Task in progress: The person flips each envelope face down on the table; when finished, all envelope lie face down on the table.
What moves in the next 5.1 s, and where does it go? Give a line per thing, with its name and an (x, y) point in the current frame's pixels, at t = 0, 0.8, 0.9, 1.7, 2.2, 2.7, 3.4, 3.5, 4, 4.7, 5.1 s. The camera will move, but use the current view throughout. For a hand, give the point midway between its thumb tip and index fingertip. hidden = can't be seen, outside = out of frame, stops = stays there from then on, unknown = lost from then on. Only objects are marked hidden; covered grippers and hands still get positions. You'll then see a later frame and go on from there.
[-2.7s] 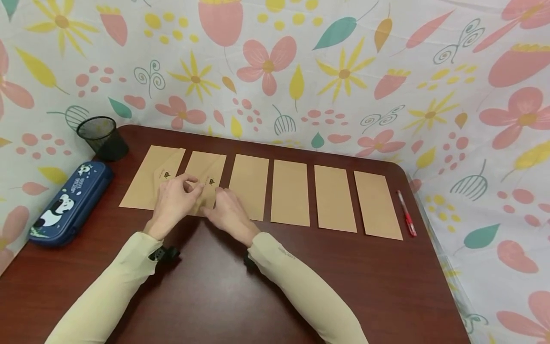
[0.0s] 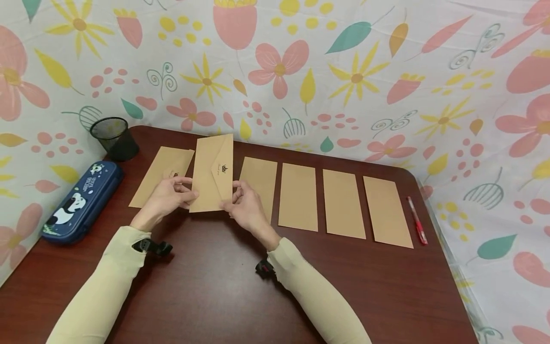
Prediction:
brown paper envelope: (212, 173) (216, 163) (216, 161) (213, 154) (213, 158) (208, 165) (208, 179) (209, 180) (212, 183) stops
left hand: (205, 187) (225, 177) (227, 175) (216, 175) (208, 175) (201, 178) (200, 187) stops
right hand: (234, 194) (231, 187) (229, 187) (218, 189) (232, 185) (232, 187) (233, 194) (233, 196) (233, 206) stops

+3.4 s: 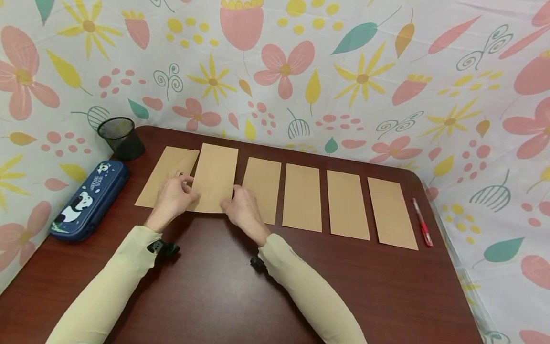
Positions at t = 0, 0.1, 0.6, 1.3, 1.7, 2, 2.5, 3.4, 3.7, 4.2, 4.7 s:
left hand: (205, 186) (204, 188) (206, 189) (206, 193) (205, 190) (197, 184) (176, 182) (163, 182) (160, 185) (161, 183) (164, 181)
right hand: (237, 194) (238, 196) (237, 206) (238, 209) (235, 208) (224, 198) (194, 201) (183, 196) (190, 196) (195, 195) (201, 192)

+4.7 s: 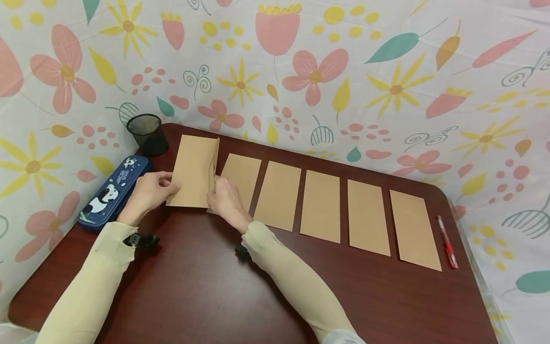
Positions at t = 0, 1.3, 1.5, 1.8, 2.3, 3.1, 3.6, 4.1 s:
brown paper envelope: (192, 171) (198, 167) (199, 165) (200, 160) (199, 154) (188, 153) (189, 155) (191, 158)
left hand: (186, 179) (191, 181) (194, 181) (202, 177) (208, 171) (202, 173) (190, 171) (184, 171)
right hand: (221, 193) (217, 180) (211, 186) (211, 182) (206, 176) (203, 178) (213, 178) (215, 180)

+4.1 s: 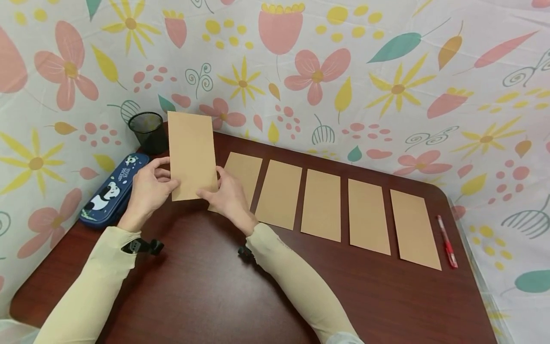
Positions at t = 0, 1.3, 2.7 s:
brown paper envelope: (192, 156) (194, 173) (194, 175)
left hand: (185, 170) (182, 182) (190, 171)
right hand: (216, 178) (209, 197) (218, 176)

